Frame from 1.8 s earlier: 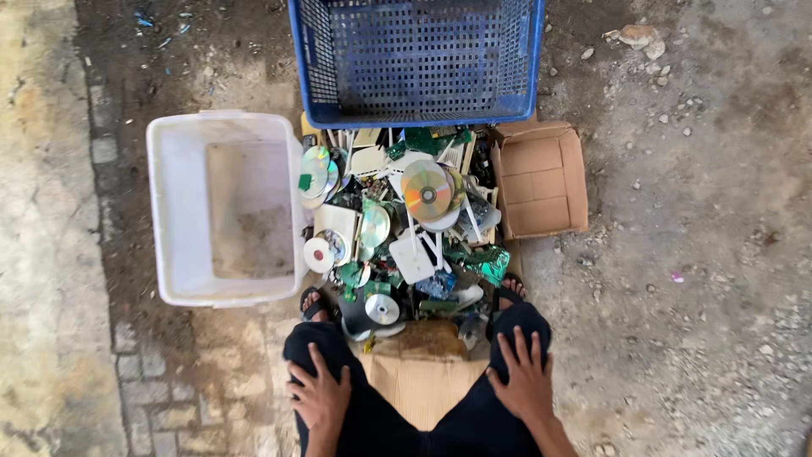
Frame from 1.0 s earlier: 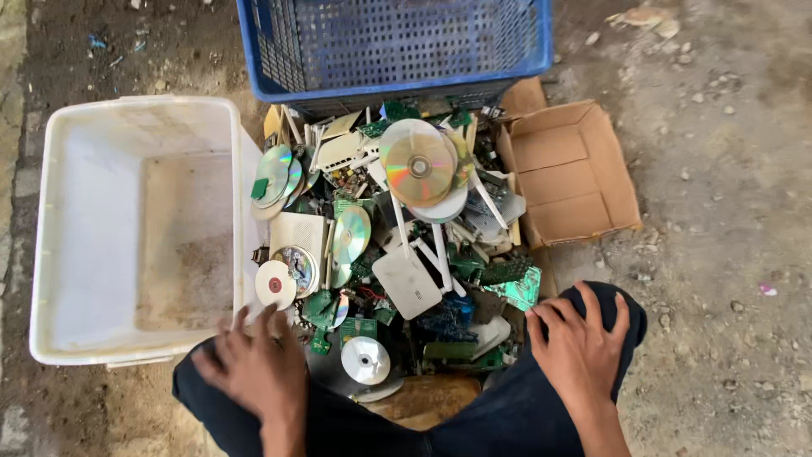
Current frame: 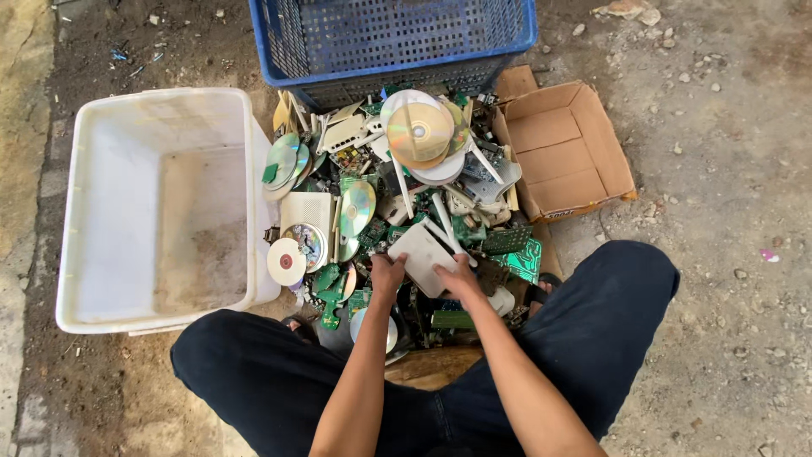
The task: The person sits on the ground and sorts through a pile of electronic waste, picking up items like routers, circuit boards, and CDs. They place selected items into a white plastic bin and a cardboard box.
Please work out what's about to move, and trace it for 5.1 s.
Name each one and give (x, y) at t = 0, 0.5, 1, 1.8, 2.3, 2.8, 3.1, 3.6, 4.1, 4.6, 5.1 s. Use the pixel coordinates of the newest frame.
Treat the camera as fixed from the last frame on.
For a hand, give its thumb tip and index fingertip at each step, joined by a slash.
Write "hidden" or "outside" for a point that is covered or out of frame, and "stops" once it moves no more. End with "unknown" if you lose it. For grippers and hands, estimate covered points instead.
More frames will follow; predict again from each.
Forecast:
white router with yellow ports: (422, 259) (419, 287) (408, 214) (408, 205) (403, 196) (398, 202) (405, 188) (402, 184) (404, 199) (410, 204) (420, 215)
left hand: (403, 252)/(390, 259) (389, 301)/(383, 295) (378, 174)/(384, 178) (366, 167)/(380, 167) (361, 184)/(374, 176) (363, 185)/(376, 181) (356, 180)/(374, 178) (352, 180)/(368, 176) (385, 186)/(350, 142) (391, 186)/(348, 140) (401, 204)/(357, 138)
right hand: (433, 263)/(454, 257) (447, 281)/(447, 264) (429, 187)/(433, 167) (438, 183)/(435, 161) (437, 189)/(425, 166) (422, 199)/(411, 195) (452, 168)/(447, 182) (457, 176)/(452, 184) (416, 187)/(460, 123) (413, 202)/(422, 135) (443, 172)/(446, 149)

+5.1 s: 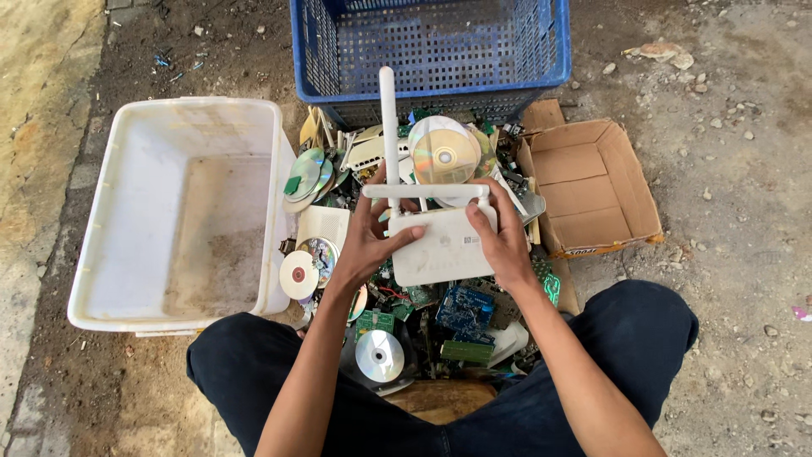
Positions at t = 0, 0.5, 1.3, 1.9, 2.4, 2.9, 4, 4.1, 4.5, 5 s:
white router with yellow ports: (441, 246) (438, 253) (425, 258) (425, 245) (398, 238) (345, 228) (174, 274) (198, 290) (238, 316) (219, 313)
left hand: (424, 233)/(384, 164) (426, 240)/(420, 196) (381, 216)/(381, 207) (386, 220)/(381, 216) (361, 214)/(366, 214) (306, 213)/(297, 188) (222, 320)/(210, 337) (235, 319)/(222, 331) (227, 321)/(225, 328) (226, 319)/(224, 328)
right hand: (470, 205)/(473, 180) (468, 206)/(500, 172) (453, 234)/(480, 194) (447, 246)/(482, 210) (415, 261)/(411, 200) (372, 240)/(370, 207) (192, 278)/(191, 265) (215, 292)/(213, 284) (264, 313)/(257, 308) (248, 316)/(231, 305)

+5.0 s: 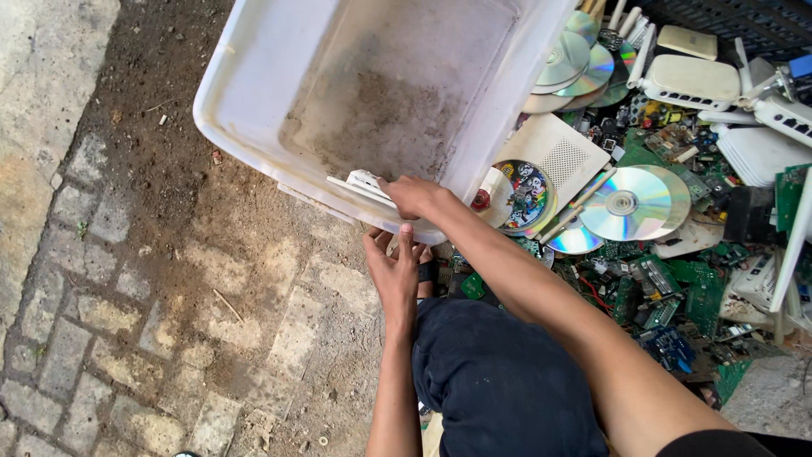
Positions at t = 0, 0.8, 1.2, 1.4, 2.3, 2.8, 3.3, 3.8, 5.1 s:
beige vented router: (554, 156) (554, 156) (554, 156) (554, 156) (544, 169) outside outside outside outside
left hand: (407, 224)/(387, 224) (406, 225)/(383, 227) (409, 224)/(384, 226) (408, 221)/(382, 223) (374, 341)/(341, 310) outside/(717, 216) outside outside outside
right hand: (399, 209)/(379, 181) (399, 202)/(390, 186) (391, 201)/(392, 184) (390, 195)/(394, 182) (562, 160)/(583, 152) outside outside outside outside

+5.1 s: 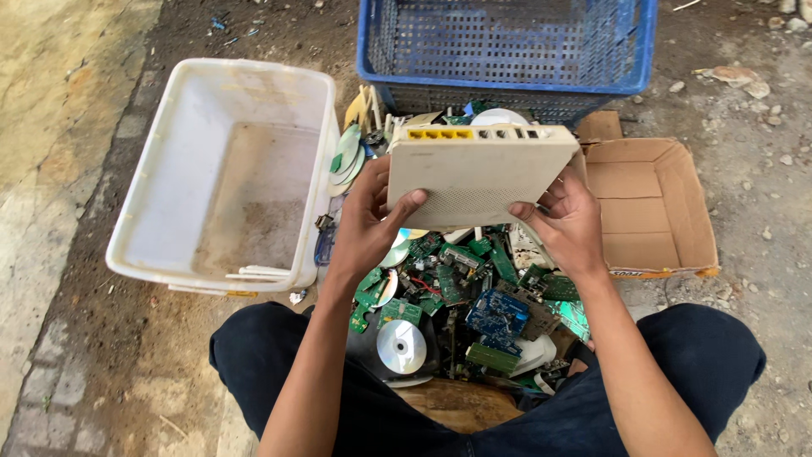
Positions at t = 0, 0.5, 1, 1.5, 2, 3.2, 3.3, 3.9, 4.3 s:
beige vented router: (476, 175) (318, 195) (202, 201) (259, 259) (249, 260) (262, 263) stops
stack of gold CDs: (499, 117) (499, 117) (499, 117) (499, 117) (499, 117) (499, 117) (499, 117) (499, 117) (510, 151)
left hand: (421, 195)/(407, 153) (279, 187)/(267, 203) (154, 276)/(156, 291) (254, 277)/(248, 285) (259, 283)/(254, 291) (447, 246)/(430, 232) (445, 237)/(427, 226) (448, 197)/(434, 188) (495, 151)/(467, 147)
right hand: (513, 205)/(533, 167) (378, 249)/(338, 200) (228, 222)/(212, 195) (257, 265)/(267, 259) (259, 272)/(266, 250) (576, 241)/(574, 249) (585, 233)/(588, 241) (581, 145)/(585, 142) (549, 146)/(555, 145)

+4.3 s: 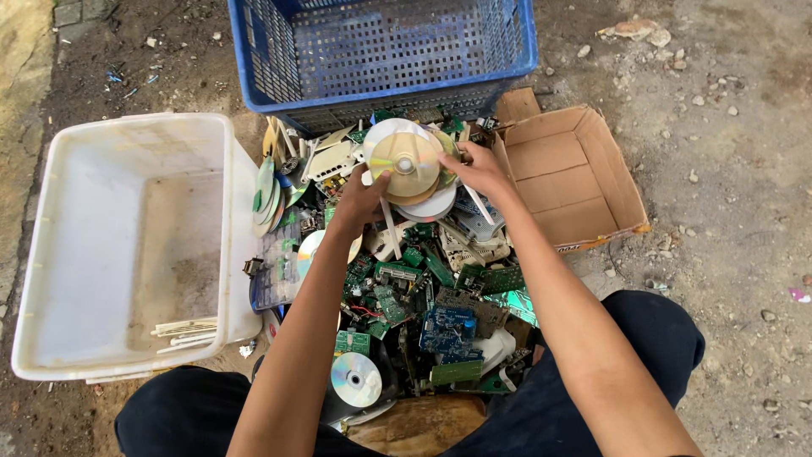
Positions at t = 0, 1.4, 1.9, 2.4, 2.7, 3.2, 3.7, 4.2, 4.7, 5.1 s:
rounded white router with brown patches: (429, 207) (429, 207) (429, 207) (411, 195) (411, 196) (407, 206) (388, 202) (362, 223) (365, 224) (362, 231)
stack of gold CDs: (405, 164) (386, 305) (410, 280) stops
blue circuit board: hidden (416, 175) (416, 175) (416, 175) (416, 175) (404, 240) (398, 359) stops
left hand: (390, 167)/(369, 165) (370, 317)/(355, 313) (395, 294)/(373, 278) (377, 215)/(371, 218) (382, 216)/(381, 208) (374, 217)/(377, 221) (346, 203)/(351, 204) (326, 208)/(340, 208) (328, 221)/(328, 194) (322, 235)/(321, 202)
right hand: (442, 150)/(454, 145) (401, 299)/(416, 272) (412, 307)/(434, 264) (407, 315)/(439, 273) (425, 219)/(456, 191) (415, 260)/(419, 215) (424, 211)/(466, 179) (432, 222)/(427, 180) (440, 214)/(430, 194) (442, 214)/(432, 192)

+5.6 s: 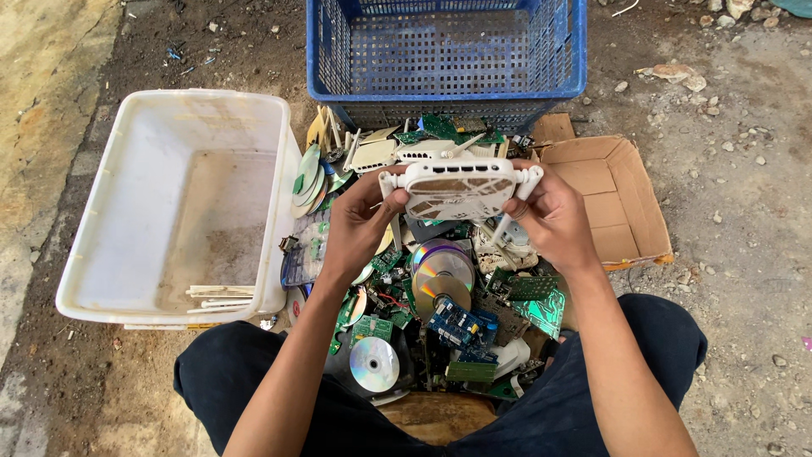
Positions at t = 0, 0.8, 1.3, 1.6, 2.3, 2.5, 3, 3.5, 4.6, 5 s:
rounded white router with brown patches: (458, 188) (442, 187) (437, 199) (411, 193) (146, 271) (180, 254) (232, 284) (216, 281) (234, 283) (234, 283)
CD in clear plastic sleeve: (470, 184) (470, 184) (470, 184) (470, 184) (470, 184) (470, 184) (470, 184) (470, 184) (465, 192) (435, 217)
left hand: (411, 193)/(408, 164) (388, 190)/(393, 185) (400, 193)/(400, 192) (374, 200)/(366, 178) (133, 285)/(124, 266) (104, 304)/(79, 312) (221, 310)/(207, 324) (233, 315)/(218, 329) (376, 219)/(378, 218) (411, 218)/(408, 217)
right hand: (505, 206)/(508, 169) (495, 197)/(494, 174) (491, 187)/(488, 210) (475, 211)/(467, 165) (203, 281)/(186, 262) (215, 256)/(208, 246) (262, 289)/(270, 289) (248, 283)/(238, 282) (469, 215)/(466, 210) (457, 226)/(446, 229)

